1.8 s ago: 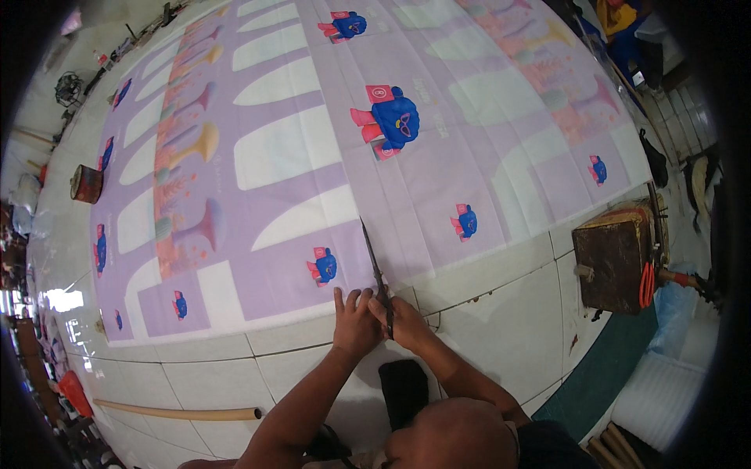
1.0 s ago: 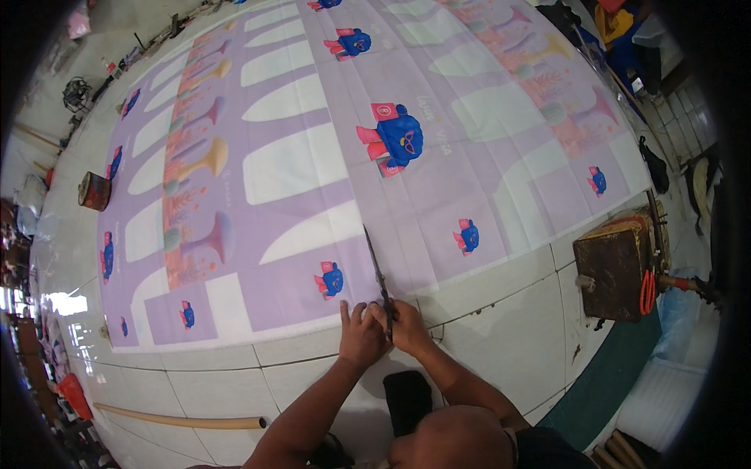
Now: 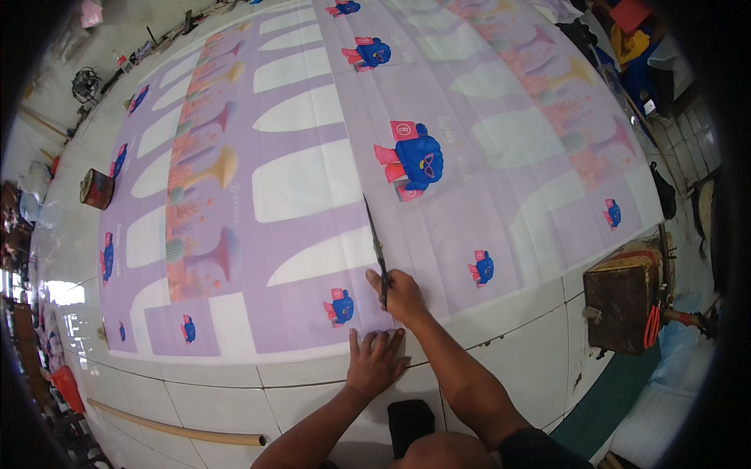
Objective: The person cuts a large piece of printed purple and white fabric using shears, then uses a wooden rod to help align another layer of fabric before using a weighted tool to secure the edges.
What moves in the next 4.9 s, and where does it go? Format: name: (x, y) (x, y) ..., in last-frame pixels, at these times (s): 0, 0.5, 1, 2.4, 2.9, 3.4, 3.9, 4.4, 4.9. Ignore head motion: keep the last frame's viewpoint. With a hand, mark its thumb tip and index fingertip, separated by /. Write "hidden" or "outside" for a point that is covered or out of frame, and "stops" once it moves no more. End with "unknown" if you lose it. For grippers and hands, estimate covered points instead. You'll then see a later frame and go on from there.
large black shears: (378, 250) (370, 211) (358, 161) (344, 126) (349, 133) (346, 121) (337, 87) (328, 61) (328, 53)
left hand: (406, 361)/(400, 333) (408, 364)/(402, 335) (408, 365)/(402, 338) (360, 188)/(334, 166) (364, 200)/(340, 176) (368, 208)/(342, 187) (369, 212)/(343, 191) (369, 212)/(346, 197) (368, 212)/(346, 197)
right hand: (369, 273)/(384, 293) (362, 232)/(378, 255) (348, 171)/(364, 198) (333, 134)/(348, 153) (342, 149)/(355, 166) (337, 136)/(349, 150) (327, 98)/(342, 113) (320, 68)/(333, 82) (317, 58)/(328, 71)

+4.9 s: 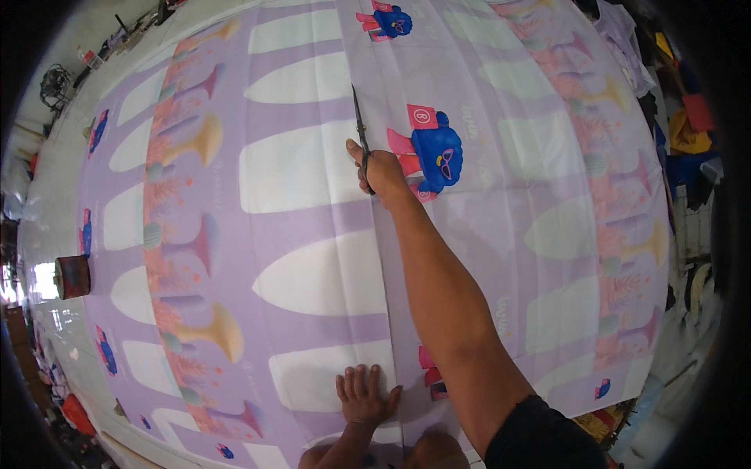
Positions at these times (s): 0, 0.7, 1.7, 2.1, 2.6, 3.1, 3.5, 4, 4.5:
large black shears: (361, 135) (364, 135) (355, 110) (354, 106) (347, 65) (345, 53) (343, 42) (343, 25) (337, 13)
left hand: (396, 388)/(375, 370) (357, 185)/(331, 148) (362, 193)/(330, 154) stops
right hand: (344, 144)/(359, 170) (354, 149)/(365, 181) (345, 126)/(359, 156) (344, 124)/(358, 149) (335, 76)/(351, 101) (332, 62)/(348, 83) (332, 53)/(347, 71) (327, 30)/(341, 47) (327, 19)/(340, 34)

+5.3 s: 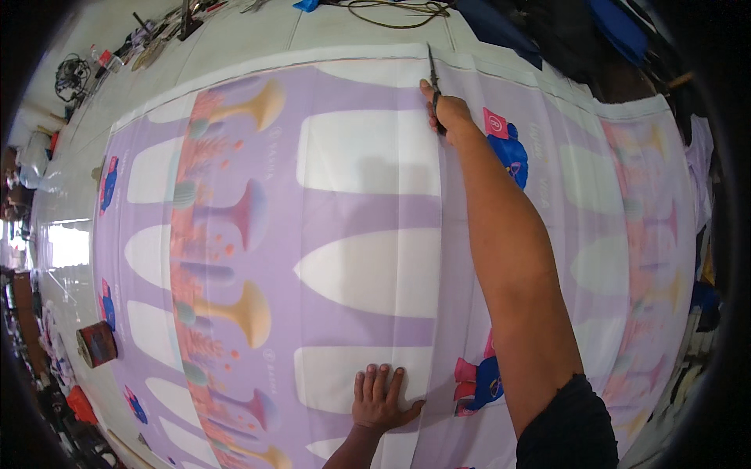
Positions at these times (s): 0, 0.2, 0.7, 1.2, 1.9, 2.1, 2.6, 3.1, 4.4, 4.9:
large black shears: (434, 83) (448, 77) (559, 359) (490, 434) (496, 456) outside outside hidden hidden outside
left hand: (420, 401)/(400, 372) (422, 401)/(403, 372) (424, 398)/(403, 364) (419, 385)/(400, 355) outside outside outside outside outside outside
right hand: (419, 83)/(429, 107) (428, 87)/(436, 112) (507, 385)/(520, 372) (470, 455)/(491, 452) outside outside outside outside outside outside

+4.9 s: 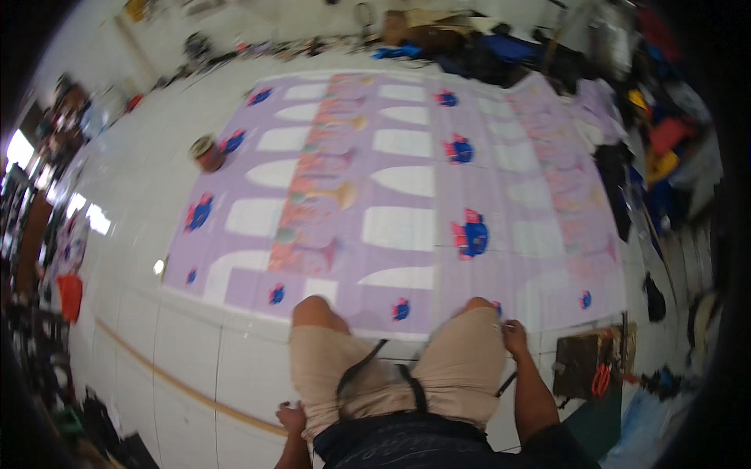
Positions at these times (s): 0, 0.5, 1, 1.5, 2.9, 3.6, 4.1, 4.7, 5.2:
long purple printed fabric sheet: (522, 199) (527, 215) (544, 196) (610, 131) (577, 91) (413, 29) (295, 9) outside outside
left hand: (295, 406)/(283, 405) (307, 358)/(289, 339) (326, 445)/(308, 423) (415, 401)/(399, 385) (123, 456)/(130, 455) (79, 391)/(84, 397) (43, 236)/(44, 237) (106, 151)/(106, 154) (158, 77)/(158, 80)
right hand: (500, 327)/(503, 324) (442, 340)/(443, 324) (613, 208)/(613, 216) (695, 127)/(693, 127) (615, 16)/(613, 33) outside (217, 25)/(231, 36) (200, 49)/(206, 52) outside

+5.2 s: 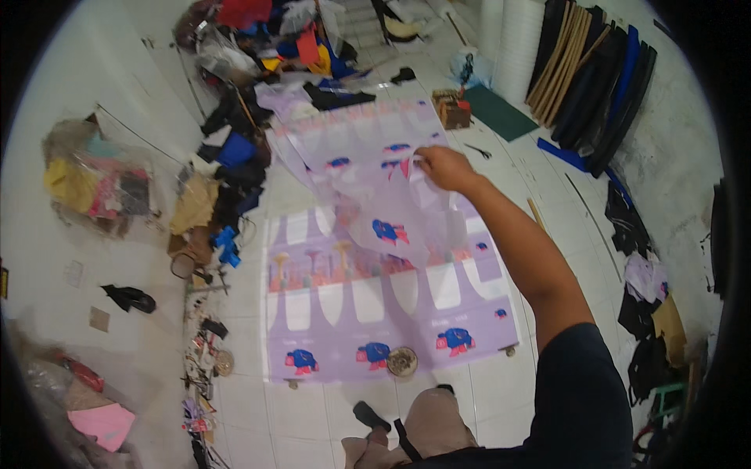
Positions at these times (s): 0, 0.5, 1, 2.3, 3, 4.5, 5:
long purple printed fabric sheet: (375, 176) (410, 248) (402, 270) (415, 270) (386, 283) (406, 275) (397, 269)
left hand: (334, 459)/(336, 460) (370, 372)/(366, 378) (417, 321)/(408, 313) (377, 323)/(379, 320) (315, 332)/(314, 330) (297, 362)/(293, 357) (300, 368)/(296, 365)
right hand: (421, 164)/(420, 159) (464, 312)/(466, 311) (482, 298)/(483, 296) (522, 312)/(522, 306) (512, 324)/(514, 316) (499, 336)/(498, 331) (492, 341)/(492, 338)

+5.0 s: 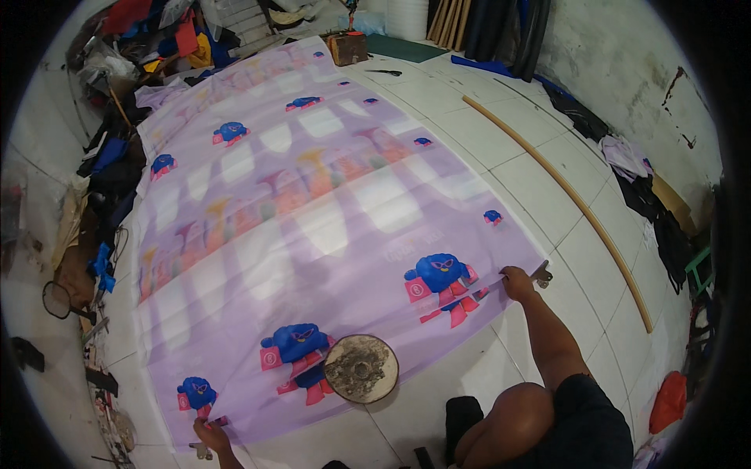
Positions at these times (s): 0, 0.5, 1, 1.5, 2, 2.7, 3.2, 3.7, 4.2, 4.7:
long purple printed fabric sheet: (299, 199) (272, 215) (237, 237) (284, 245) (317, 209) (340, 196) (343, 198) (340, 206) (355, 204) (352, 193)
rusty red weighted can: (361, 368) (361, 368) (361, 371) (402, 435) (425, 444) (418, 444) stops
left hand: (210, 423)/(203, 418) (219, 421)/(208, 420) (240, 399)/(257, 404) (234, 407)/(230, 409) (247, 409)/(255, 415) (243, 416)/(248, 422) (242, 416)/(248, 424) (230, 411)/(239, 413) (197, 398)/(205, 395) (245, 425)/(252, 427)
right hand: (505, 277)/(503, 273) (486, 281)/(485, 266) (373, 376)/(373, 354) (417, 443)/(413, 427) (419, 437)/(413, 420) (518, 279)/(530, 275) (523, 280)/(533, 274) (520, 259)/(527, 259) (520, 182)/(528, 173) (538, 261)/(545, 256)

